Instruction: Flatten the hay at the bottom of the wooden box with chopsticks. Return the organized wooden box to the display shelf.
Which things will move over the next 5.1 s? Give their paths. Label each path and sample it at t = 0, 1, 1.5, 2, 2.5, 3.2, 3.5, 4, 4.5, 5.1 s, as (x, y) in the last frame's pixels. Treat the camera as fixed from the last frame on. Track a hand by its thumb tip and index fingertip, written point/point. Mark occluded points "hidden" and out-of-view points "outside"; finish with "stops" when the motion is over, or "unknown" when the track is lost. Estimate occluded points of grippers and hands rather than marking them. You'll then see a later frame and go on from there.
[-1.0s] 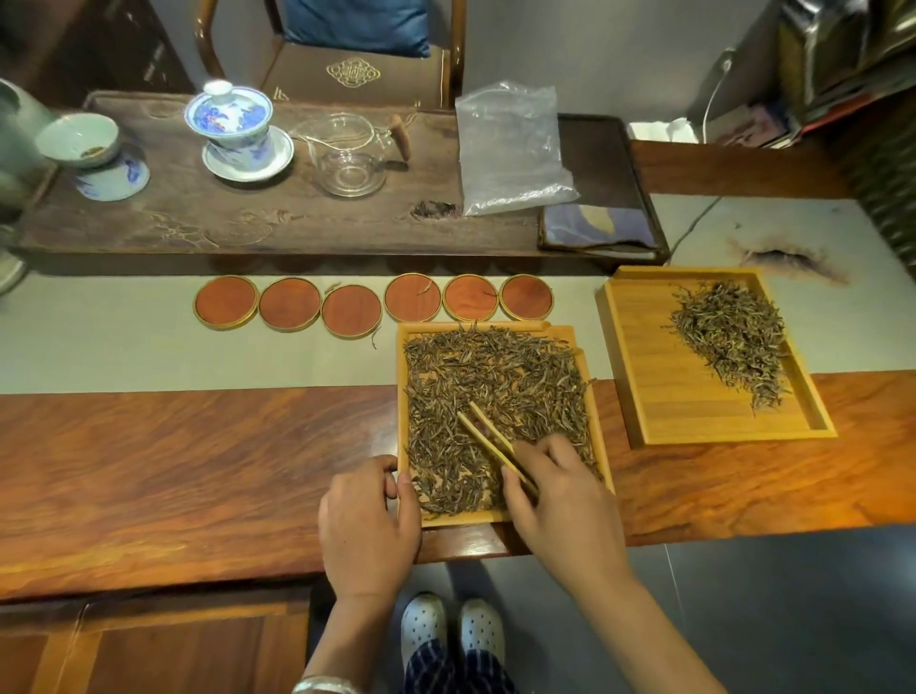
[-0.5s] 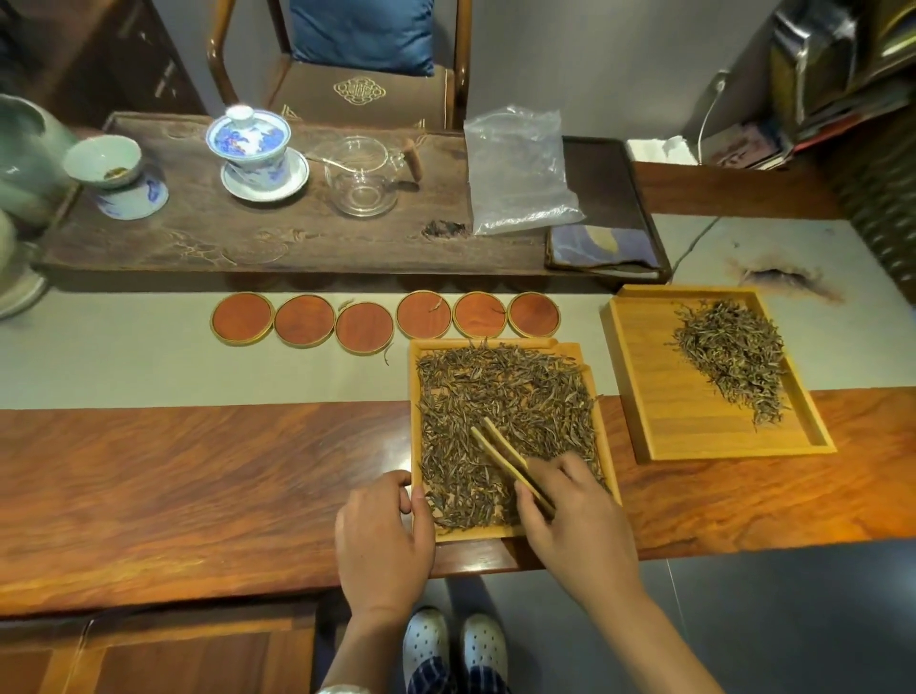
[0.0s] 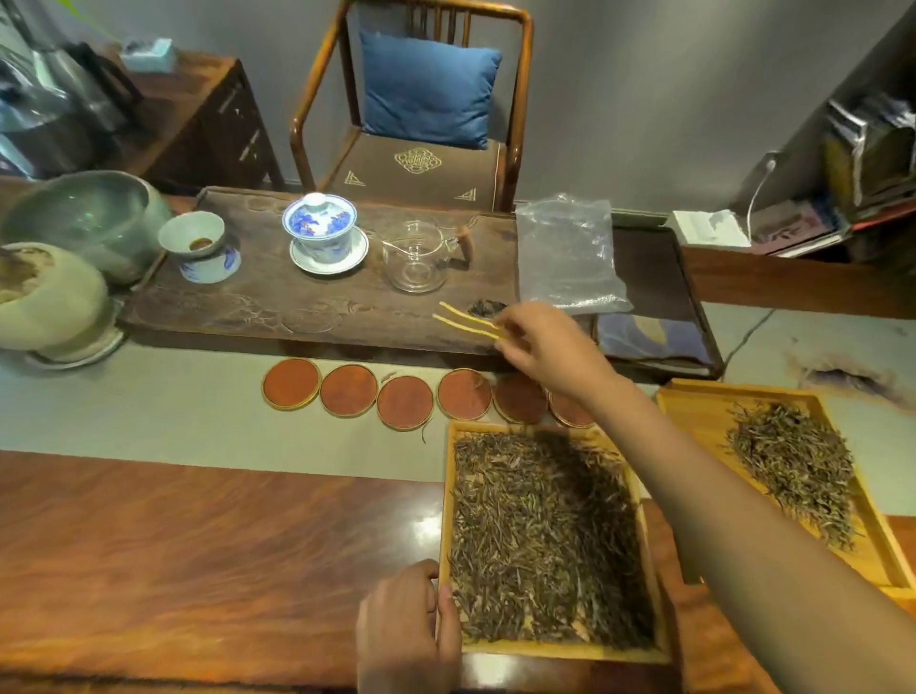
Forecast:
square wooden tray full of tea leaves: (547, 538) (547, 538) (544, 533) (548, 538) (525, 458) outside hidden hidden hidden hidden
left hand: (450, 593)/(453, 594) (444, 586)/(433, 608) (435, 551)/(434, 550) (443, 563)/(450, 539) (380, 497)/(390, 463) unknown
right hand: (499, 343)/(496, 328) (677, 419)/(671, 404) (662, 563)/(651, 554) (653, 557)/(643, 557) (658, 459)/(647, 448) (177, 263)/(169, 293) unknown

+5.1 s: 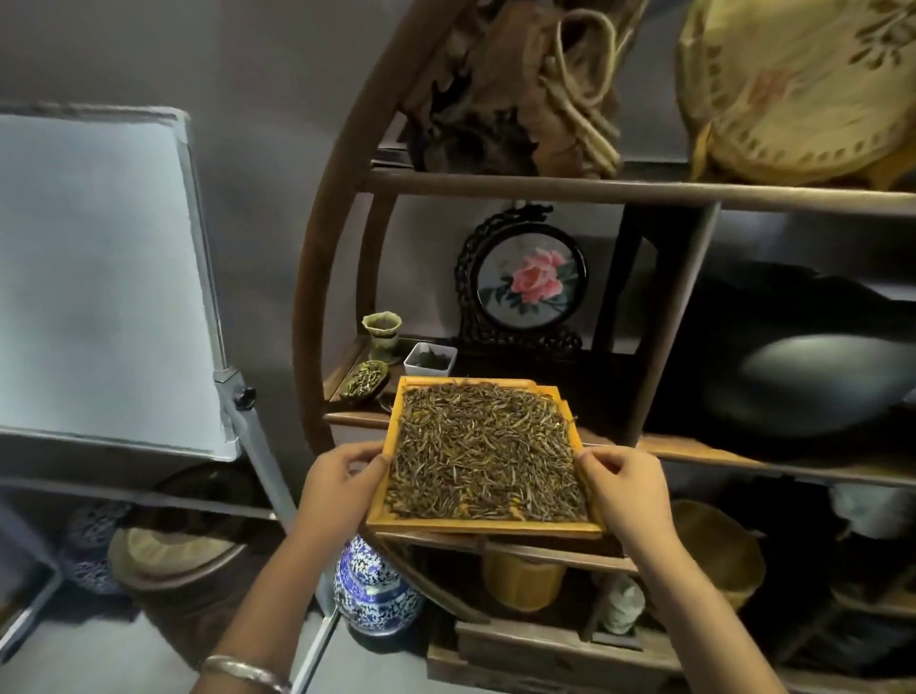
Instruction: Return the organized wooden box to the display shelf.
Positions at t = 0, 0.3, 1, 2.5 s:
square wooden tray full of tea leaves: (484, 454) (520, 416) (514, 407) (524, 393)
left hand: (388, 451)/(401, 444) (446, 409)/(454, 404) (450, 401)/(453, 403) (471, 433)/(456, 426)
right hand: (579, 450)/(567, 463) (592, 421)/(585, 422) (582, 410)/(578, 414) (570, 457)/(595, 451)

